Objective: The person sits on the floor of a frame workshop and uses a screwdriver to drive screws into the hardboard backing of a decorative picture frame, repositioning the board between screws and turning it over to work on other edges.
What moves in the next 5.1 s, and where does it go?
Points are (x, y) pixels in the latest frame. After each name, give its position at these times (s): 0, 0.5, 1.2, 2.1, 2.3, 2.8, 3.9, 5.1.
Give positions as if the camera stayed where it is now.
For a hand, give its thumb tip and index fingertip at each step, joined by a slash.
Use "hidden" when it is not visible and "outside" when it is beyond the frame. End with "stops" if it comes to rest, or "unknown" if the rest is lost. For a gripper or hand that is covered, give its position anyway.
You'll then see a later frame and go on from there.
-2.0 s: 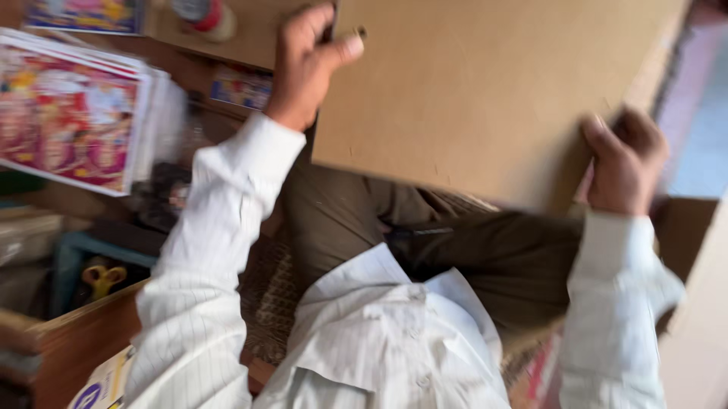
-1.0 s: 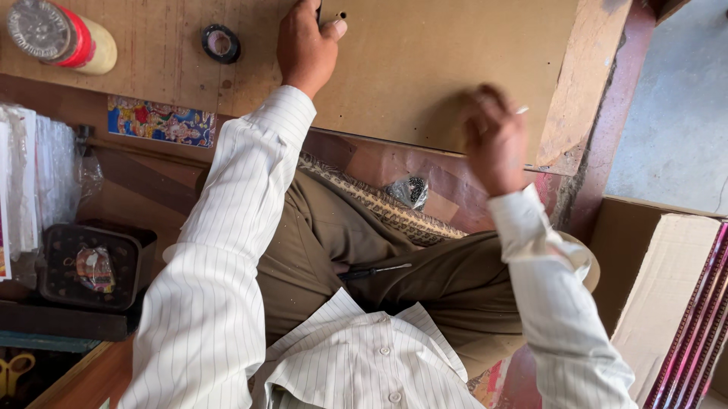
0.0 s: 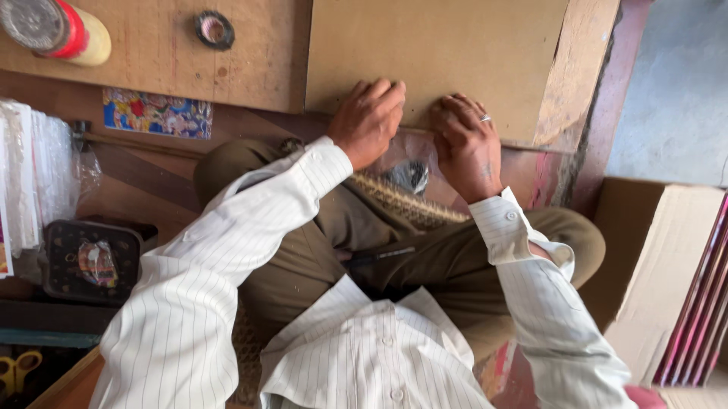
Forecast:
black-handled screwdriver: (379, 256) (379, 256) (379, 256) (379, 256) (379, 256) hidden hidden (459, 103)
small metal screw: hidden hidden hidden (419, 115) (415, 115) (405, 101) hidden hidden
left hand: (393, 113)/(395, 109) (392, 115)/(393, 111) (396, 103)/(395, 104) (412, 117)/(412, 113) (406, 116)/(409, 112) (399, 105)/(400, 101) (388, 98)/(392, 95) (401, 94)/(404, 89)
right hand: (438, 128)/(437, 108) (416, 174)/(417, 173) (413, 172)/(413, 170) (426, 119)/(422, 123) (420, 118)/(417, 124) (369, 244)/(365, 241) (363, 260)/(348, 250) (459, 97)/(488, 62)

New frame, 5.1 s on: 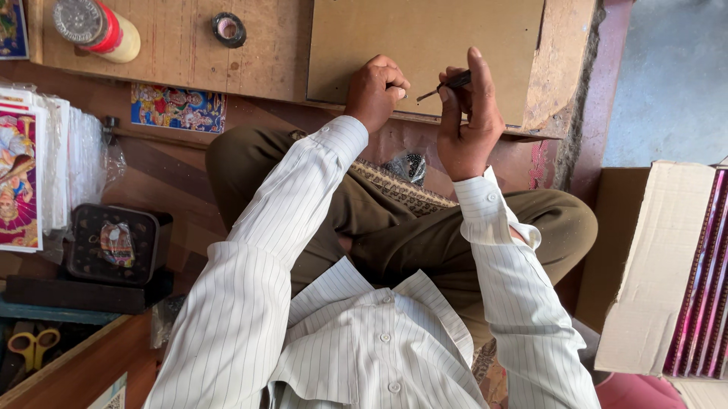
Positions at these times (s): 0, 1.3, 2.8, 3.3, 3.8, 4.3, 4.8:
black-handled screwdriver: (446, 85) (429, 78) (439, 74) (435, 86) (434, 107) (445, 104) (440, 98)
left hand: (401, 93)/(403, 89) (414, 95)/(417, 91) (418, 93)/(419, 86) (412, 85)/(418, 78) (403, 98)/(412, 93) (419, 100)/(421, 101) (420, 95)/(429, 97)
right hand: (451, 87)/(474, 50) (433, 82)/(438, 51) (418, 69)/(443, 67) (440, 77)/(444, 65) (439, 107)/(451, 107) (449, 105)/(448, 105) (442, 108)/(440, 99)

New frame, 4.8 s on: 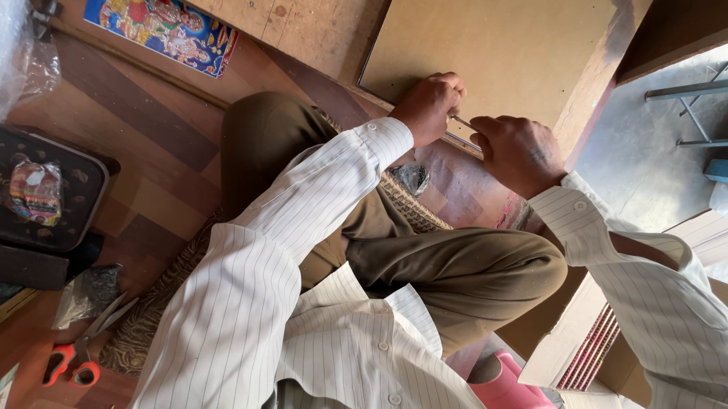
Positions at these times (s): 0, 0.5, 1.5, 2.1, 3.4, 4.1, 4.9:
left hand: (442, 111)/(451, 116) (437, 112)/(452, 116) (435, 114)/(447, 119) (455, 118)/(449, 120) (452, 118)/(447, 121) (446, 113)/(447, 117) (437, 110)/(450, 106)

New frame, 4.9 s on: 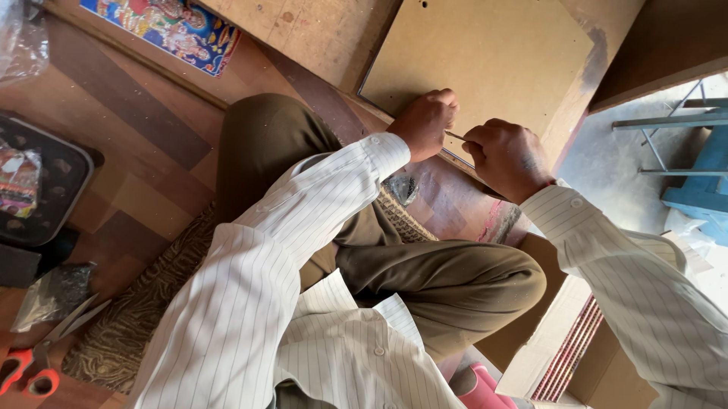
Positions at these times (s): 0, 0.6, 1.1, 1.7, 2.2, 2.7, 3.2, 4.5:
black-handled screwdriver: (461, 137) (461, 138) (461, 140) (462, 137) (460, 137) (460, 138) (461, 139) (536, 135)
right hand: (467, 146)/(468, 145) (473, 153)/(468, 145) (471, 147)/(469, 143) (471, 145)/(469, 143) (470, 147)/(467, 146) (469, 144)/(466, 141) (466, 141)/(467, 139) (525, 148)/(534, 146)

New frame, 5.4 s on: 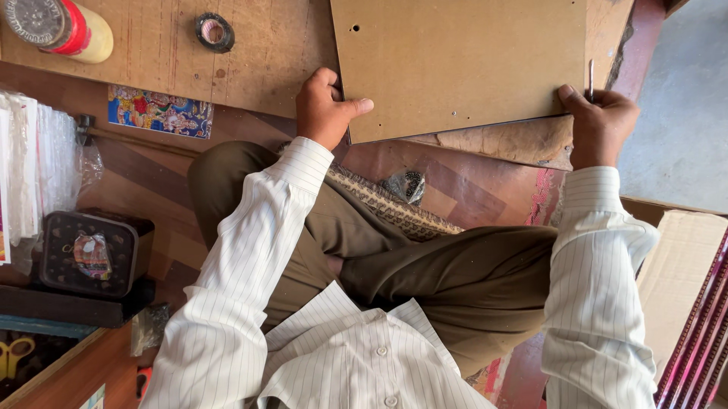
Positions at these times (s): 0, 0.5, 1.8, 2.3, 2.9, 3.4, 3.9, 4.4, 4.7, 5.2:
brown hardboard backing panel: (461, 61) (404, 72) (394, 58) (392, 57) (397, 54) (399, 38) (397, 43) (397, 52) stops
black-handled screwdriver: (590, 89) (512, 131) (500, 135) (498, 134) (501, 132) (519, 131) (519, 127) (491, 145) (492, 145) (497, 148)
left hand: (367, 104)/(345, 90) (303, 31)/(273, 18) (400, 185)/(403, 187) (396, 188)/(397, 187) (399, 187)/(403, 187) (399, 184)/(405, 183) (408, 182)/(402, 182) (427, 185)/(421, 183) (437, 149)/(438, 150) (454, 135)/(455, 130)
right hand: (565, 87)/(575, 93) (488, 129)/(494, 137) (473, 135)/(487, 139) (474, 133)/(477, 141) (491, 127)/(479, 136) (503, 126)/(497, 132) (502, 127)/(498, 129) (471, 140)/(468, 148) (470, 143)/(471, 149) (486, 144)/(477, 154)

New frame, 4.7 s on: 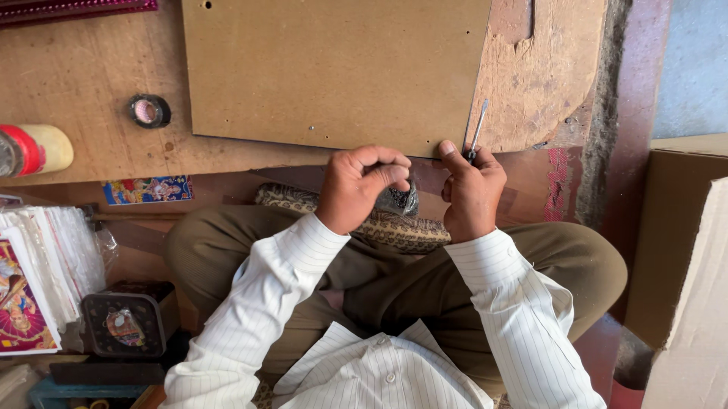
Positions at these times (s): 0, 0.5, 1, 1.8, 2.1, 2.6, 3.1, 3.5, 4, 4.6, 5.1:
black-handled screwdriver: (475, 139) (482, 141) (489, 146) (487, 145) (487, 145) (486, 144) (485, 145) (486, 144) (486, 143) (523, 175) (501, 146)
left hand: (401, 166)/(404, 167) (419, 144)/(418, 140) (414, 143)/(417, 140) (413, 137)/(420, 133) (415, 140)/(418, 135) (417, 141)/(418, 141) (415, 146)/(418, 142) (415, 140)/(415, 141) (414, 140)/(413, 133) (425, 128)/(430, 121) (428, 127)/(434, 122)
right hand: (448, 142)/(452, 148) (466, 140)/(460, 152) (467, 144)/(464, 148) (463, 143)/(461, 147) (461, 144)/(460, 147) (460, 143)/(460, 147) (459, 143)/(460, 146) (459, 143)/(460, 146) (461, 142)/(461, 144) (517, 181)/(529, 164) (499, 141)/(528, 111)

